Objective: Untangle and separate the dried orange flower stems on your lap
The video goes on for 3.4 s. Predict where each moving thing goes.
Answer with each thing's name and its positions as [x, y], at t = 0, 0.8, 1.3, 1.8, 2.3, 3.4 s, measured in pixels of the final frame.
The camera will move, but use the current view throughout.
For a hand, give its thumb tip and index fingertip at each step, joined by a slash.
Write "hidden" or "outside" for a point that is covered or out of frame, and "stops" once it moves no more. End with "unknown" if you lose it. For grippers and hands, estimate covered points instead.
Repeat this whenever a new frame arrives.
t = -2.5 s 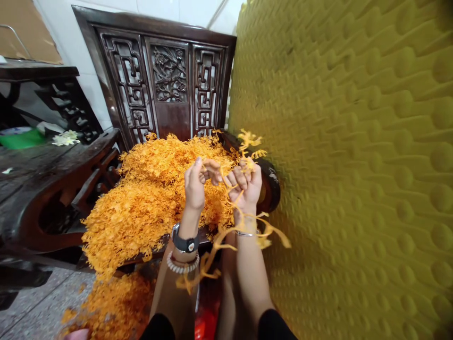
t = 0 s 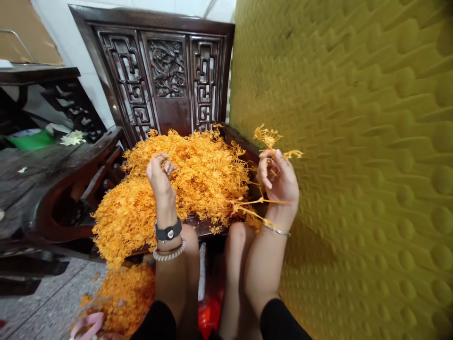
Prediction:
branching orange flower stem: [268, 179] [208, 172] [214, 177] [234, 194] [216, 184] [235, 183]
left hand: [157, 152]/[166, 160] [184, 151]/[197, 163] [191, 150]/[198, 164] [189, 157]/[188, 166] [205, 152]/[204, 151] [190, 150]/[200, 171]
right hand: [277, 152]/[260, 157] [223, 173]/[207, 170] [228, 152]/[226, 180] [255, 164]/[250, 185] [222, 155]/[224, 170] [256, 145]/[255, 170]

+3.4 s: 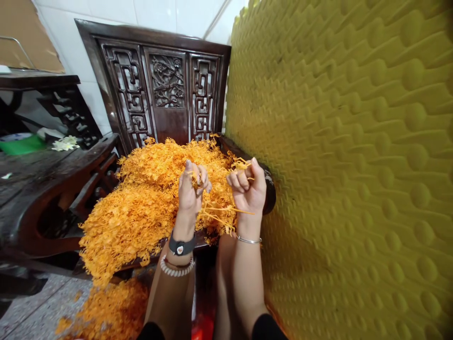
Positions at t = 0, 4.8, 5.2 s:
branching orange flower stem: hidden [236, 167] [251, 175]
left hand: [189, 160]/[198, 181] [218, 173]/[214, 163] [239, 185]/[224, 174]

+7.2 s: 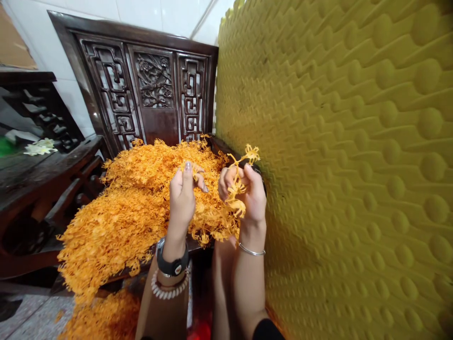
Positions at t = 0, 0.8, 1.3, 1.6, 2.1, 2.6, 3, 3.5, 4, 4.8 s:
branching orange flower stem: [237, 184] [216, 188] [200, 182] [203, 186] [237, 185] [230, 169] [212, 172] [218, 176] [216, 179] [202, 172]
left hand: [190, 164]/[202, 174] [196, 175]/[198, 185] [196, 166]/[192, 190] [189, 168]/[197, 191] [154, 162]/[159, 181] [180, 161]/[191, 164] [206, 175]/[207, 183] [205, 172]/[206, 185] [203, 178]/[204, 178] [191, 171]/[193, 187]
right hand: [244, 162]/[231, 189] [215, 169]/[212, 184] [198, 179]/[201, 190] [203, 173]/[210, 188] [253, 154]/[250, 173] [255, 156]/[231, 151] [214, 170]/[211, 151] [225, 165]/[227, 151] [229, 170]/[233, 155] [207, 172]/[206, 171]

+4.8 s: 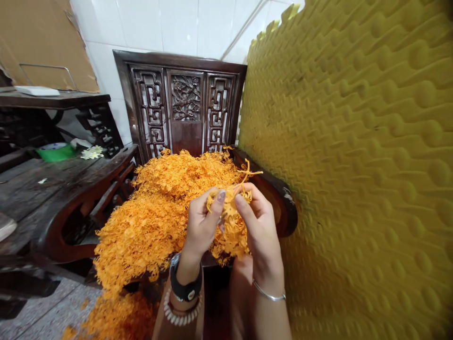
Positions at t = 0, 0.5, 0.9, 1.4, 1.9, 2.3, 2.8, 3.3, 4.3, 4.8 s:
branching orange flower stem: [232, 194] [224, 191] [221, 196] [222, 199] [218, 198] [235, 211] [244, 198] [242, 193] [260, 203] [252, 209]
left hand: [222, 192]/[222, 208] [218, 184]/[216, 203] [208, 181]/[209, 188] [201, 177]/[202, 198] [190, 180]/[197, 198] [176, 184]/[174, 198] [101, 203]/[107, 206] [140, 203]/[133, 207] [135, 202]/[130, 208] [128, 197]/[134, 198]
right hand: [238, 194]/[235, 192] [219, 188]/[220, 200] [228, 187]/[225, 208] [235, 185]/[227, 207] [236, 186]/[224, 207] [266, 177]/[252, 199] [253, 172]/[247, 187] [251, 169]/[246, 182] [269, 176]/[263, 191] [263, 176]/[256, 187]

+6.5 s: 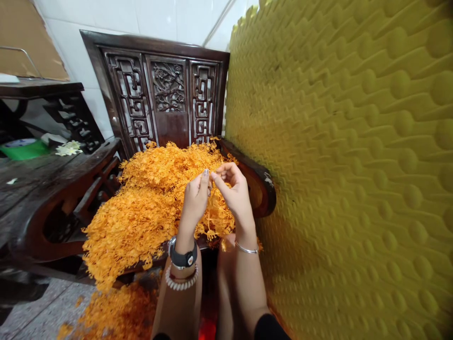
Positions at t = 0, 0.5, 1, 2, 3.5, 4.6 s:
branching orange flower stem: [212, 200] [212, 207] [216, 207] [225, 202] [213, 219] [244, 223]
left hand: [208, 172]/[208, 189] [210, 176]/[206, 191] [209, 173]/[204, 195] [225, 186]/[212, 195] [189, 170]/[195, 183] [199, 181]/[203, 190]
right hand: [213, 174]/[218, 171] [211, 178]/[220, 188] [216, 178]/[228, 194] [250, 160]/[236, 165] [205, 179]/[213, 191] [249, 163]/[251, 176]

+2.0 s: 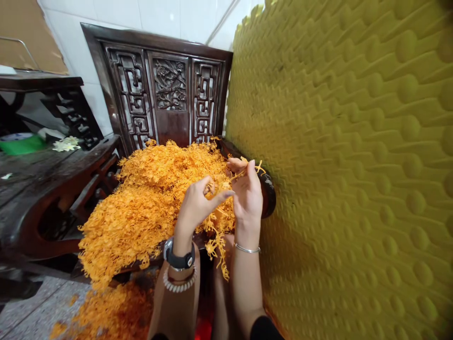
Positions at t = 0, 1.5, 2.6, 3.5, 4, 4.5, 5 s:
branching orange flower stem: [225, 203] [214, 220] [244, 224] [207, 203] [194, 204] [213, 232] [213, 242]
left hand: [226, 187]/[212, 195] [190, 170]/[196, 182] [199, 181]/[203, 191] [197, 174]/[194, 186] [184, 175]/[185, 182] [176, 167]/[183, 178] [186, 162]/[190, 182]
right hand: [252, 161]/[237, 166] [206, 179]/[214, 192] [251, 164]/[253, 177] [203, 194]/[201, 197] [183, 197]/[190, 201] [199, 213]/[212, 227] [198, 206]/[208, 223]

